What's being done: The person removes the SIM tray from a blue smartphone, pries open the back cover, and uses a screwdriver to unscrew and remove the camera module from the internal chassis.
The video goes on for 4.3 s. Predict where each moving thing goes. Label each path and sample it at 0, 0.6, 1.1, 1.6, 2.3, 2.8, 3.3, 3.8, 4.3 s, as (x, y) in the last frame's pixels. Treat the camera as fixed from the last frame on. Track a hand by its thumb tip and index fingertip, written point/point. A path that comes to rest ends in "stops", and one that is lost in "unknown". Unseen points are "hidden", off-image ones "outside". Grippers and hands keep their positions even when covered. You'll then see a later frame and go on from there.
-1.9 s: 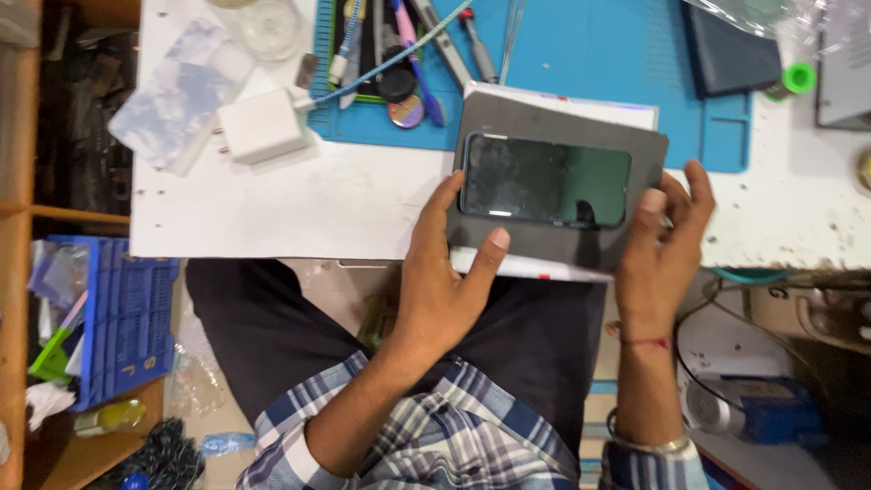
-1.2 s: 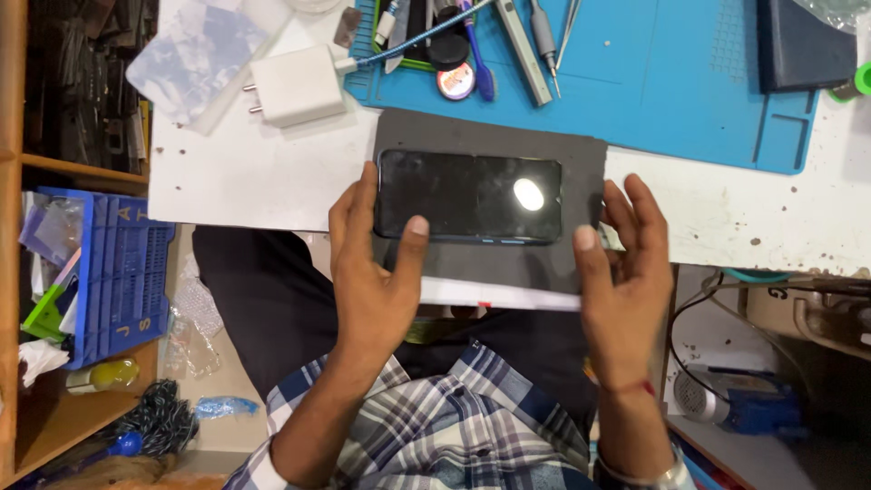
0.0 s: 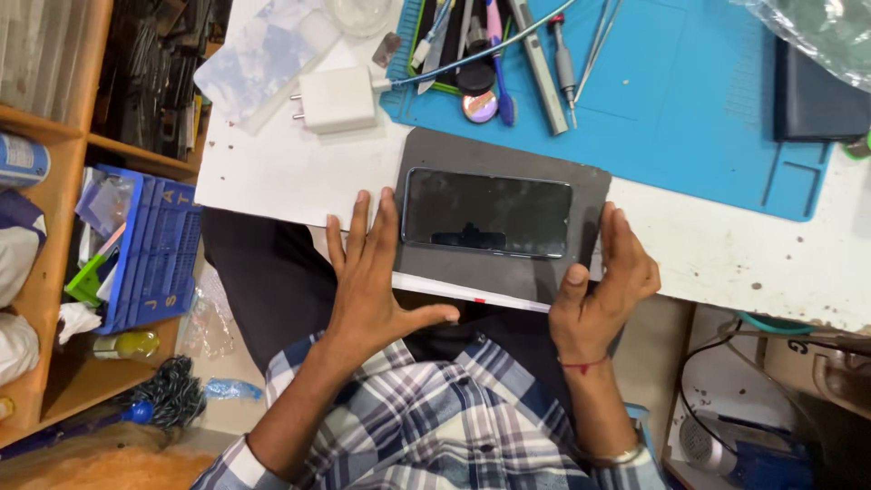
small flat metal pry tool: (386, 50) (386, 50) (386, 50) (386, 50) (386, 50) (386, 50) (386, 50) (403, 42) (390, 32)
left hand: (454, 321)/(382, 206) (439, 306)/(395, 204) (435, 307)/(387, 212) (369, 164)/(357, 136) unknown
right hand: (571, 264)/(622, 212) (580, 277)/(614, 226) (572, 269)/(606, 219) (579, 269)/(614, 218) (512, 273)/(591, 161) (500, 271)/(585, 177) (498, 278)/(565, 210) (494, 269)/(558, 195) (499, 268)/(561, 191)

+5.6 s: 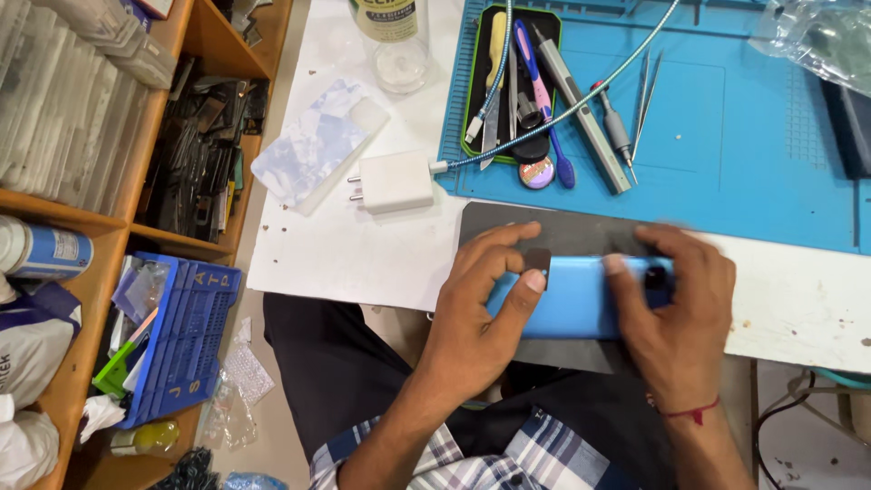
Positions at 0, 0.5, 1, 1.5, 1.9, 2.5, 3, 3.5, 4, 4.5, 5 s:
blue smartphone: (578, 297) (579, 291) (579, 291) (579, 291) (579, 291) (595, 284) (558, 357) (574, 359) (571, 362) (556, 356) (582, 381)
small flat metal pry tool: (536, 264) (574, 335) (615, 363) (623, 382) (623, 411) (642, 414) (658, 387) (634, 344) (629, 347) (620, 359) (625, 354)
left hand: (542, 278)/(527, 281) (580, 328)/(563, 318) (585, 370)/(585, 371) (609, 402)/(607, 383) (580, 381)/(594, 349) (595, 341)/(571, 225) (548, 332)/(565, 316) (580, 346)/(581, 320) (578, 352)/(575, 322) (586, 374)/(558, 321) (583, 372)/(598, 346)
right hand: (611, 259)/(645, 234) (606, 326)/(617, 289) (616, 382)/(614, 366) (644, 386)/(623, 368) (656, 430)/(634, 414) (652, 424)/(632, 371) (672, 394)/(671, 353) (643, 344)/(670, 336) (636, 349)/(665, 359) (622, 371)/(659, 372) (636, 365)/(637, 356)

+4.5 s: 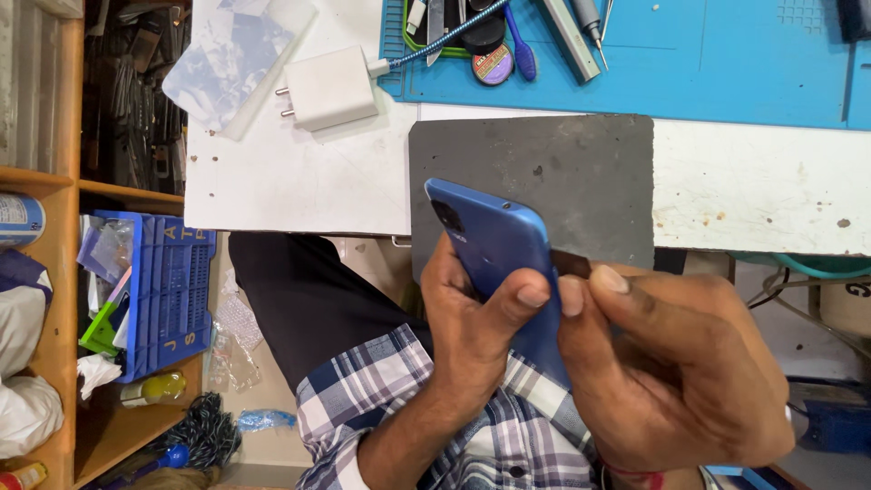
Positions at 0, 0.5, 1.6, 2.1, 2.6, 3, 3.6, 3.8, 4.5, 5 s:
blue smartphone: (506, 272) (535, 297) (484, 237) (478, 230) (451, 180) (526, 239) (457, 195) (458, 189) (451, 194) (457, 212)
SIM tray: hidden hidden (556, 183) (583, 162) (586, 148) stops
small flat metal pry tool: (572, 265) (580, 260) hidden hidden hidden hidden hidden (561, 188) stops
left hand: (538, 289)/(518, 238) (535, 287)/(561, 261) (504, 207)/(491, 198) (490, 195)/(481, 191) (457, 211)/(433, 160) (497, 266)/(506, 237) (489, 190)/(441, 136) (485, 187)/(442, 136) (498, 203)/(435, 135) (513, 230)/(466, 166)
right hand: (582, 283)/(621, 278) (598, 275)/(600, 265) (583, 184)/(572, 186) (613, 172)/(619, 172) (633, 175)/(630, 192) (585, 250)/(541, 263) (568, 234)/(546, 207) (581, 192)/(581, 147) (529, 292)/(515, 266) (534, 321)/(523, 276)

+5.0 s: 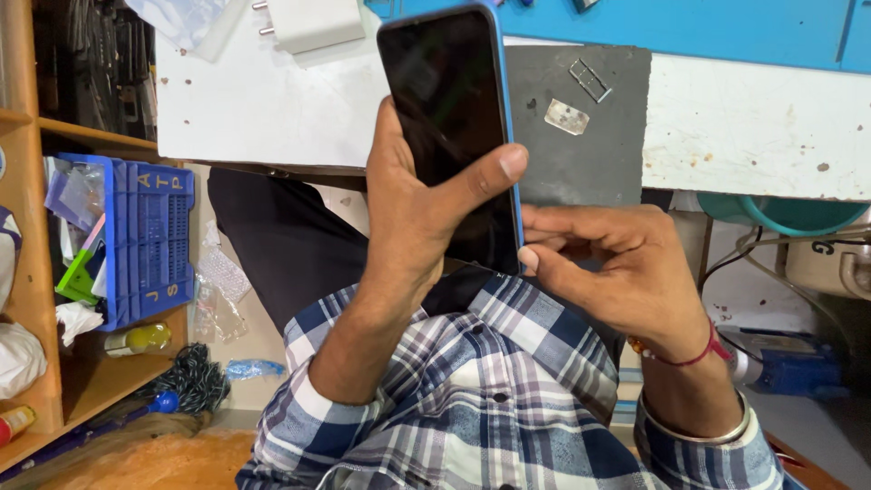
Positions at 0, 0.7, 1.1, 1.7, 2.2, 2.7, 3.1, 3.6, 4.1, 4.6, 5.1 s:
blue smartphone: (456, 136) (460, 135) (465, 136) (482, 168) (496, 181) (528, 188) (568, 101) (524, 119) (509, 121) (530, 91) (517, 85)
left hand: (519, 153)/(465, 88) (527, 149)/(466, 86) (535, 155)/(474, 92) (519, 156)/(477, 113) (532, 194)/(490, 146) (558, 247)/(503, 157) (554, 201)/outside (531, 153)/(562, 70) (537, 150)/(542, 93) (517, 142)/outside (544, 115)/(479, 8)
right hand: (532, 261)/(522, 215) (538, 260)/(526, 209) (533, 242)/(527, 201) (544, 98)/(550, 45) (582, 137)/(576, 111) (606, 150)/(569, 79) (621, 129)/(639, 53) (611, 172)/(604, 127) (587, 180)/(625, 68) (581, 150)/(569, 112) (555, 189)/(547, 150)

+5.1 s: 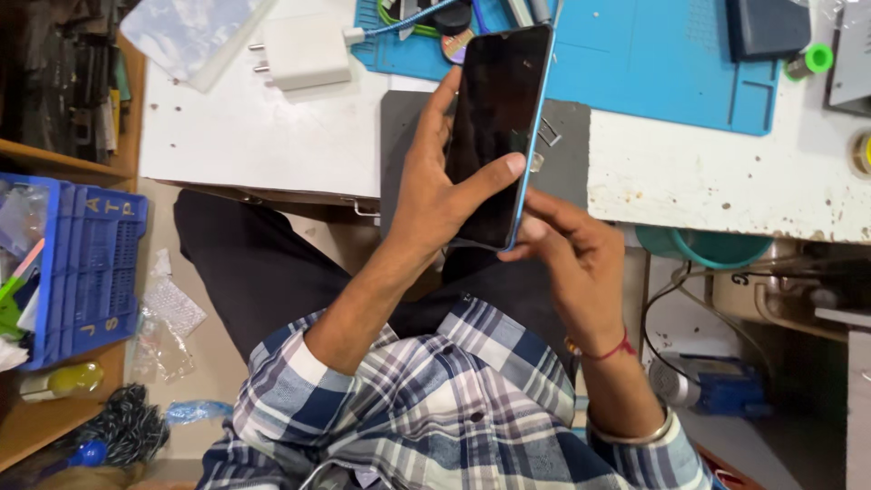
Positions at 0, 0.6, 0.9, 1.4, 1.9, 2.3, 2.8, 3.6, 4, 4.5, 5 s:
blue smartphone: (495, 136) (505, 158) (510, 162) (526, 172) (540, 168) (553, 142) (540, 177) (514, 199) (512, 119) (451, 147) (449, 154)
blue phone back cover: hidden hidden hidden hidden hidden hidden hidden hidden hidden (462, 138) (493, 125)
left hand: (518, 163)/(463, 71) (474, 134)/(484, 106) (481, 138)/(486, 110) (503, 146)/(498, 107) (561, 239)/(534, 87) (535, 216)/(582, 47) (515, 220)/(599, 119) (497, 240)/(581, 187) (529, 210)/(512, 48) (448, 154)/(463, 67) (432, 142)/(477, 86)
right hand: (527, 223)/(519, 190) (524, 213)/(573, 110) (563, 155)/(619, 29) (604, 90)/(585, 78) (616, 127)/(603, 72) (640, 148)/(637, 93) (625, 187)/(624, 135) (603, 224)/(602, 170) (583, 207)/(598, 71) (476, 232)/(492, 139) (518, 187)/(513, 137)

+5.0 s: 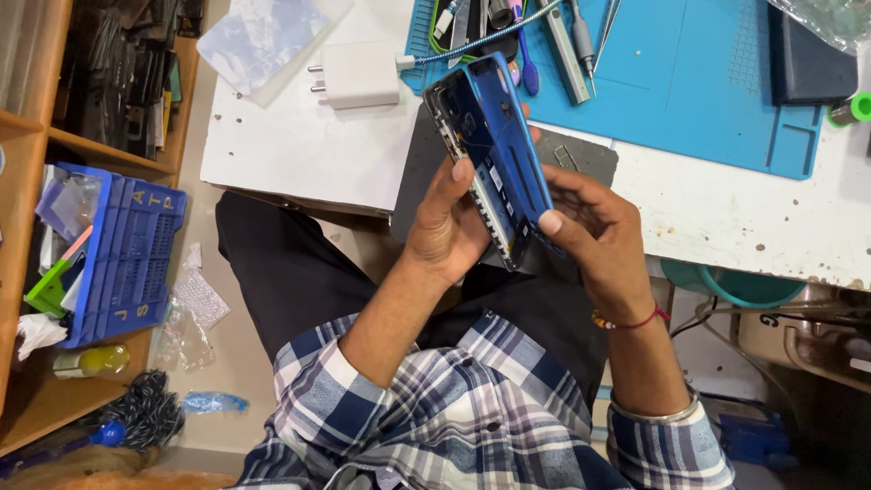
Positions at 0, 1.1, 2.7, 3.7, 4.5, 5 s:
blue smartphone: (474, 177) (461, 176) (494, 205) (494, 187) stops
blue phone back cover: (517, 152) (492, 152) (502, 164) (511, 138) (510, 126) (497, 100)
gray screwdriver with red cap: (582, 41) (582, 41) (582, 41) hidden (580, 234) (583, 230)
left hand: (459, 167)/(503, 114) (461, 157)/(493, 112) (396, 179)/(382, 137) (427, 130)/(430, 97) (434, 151)/(431, 118) (417, 133)/(395, 77)
right hand: (539, 213)/(535, 164) (517, 226)/(534, 170) (560, 193)/(552, 162) unknown

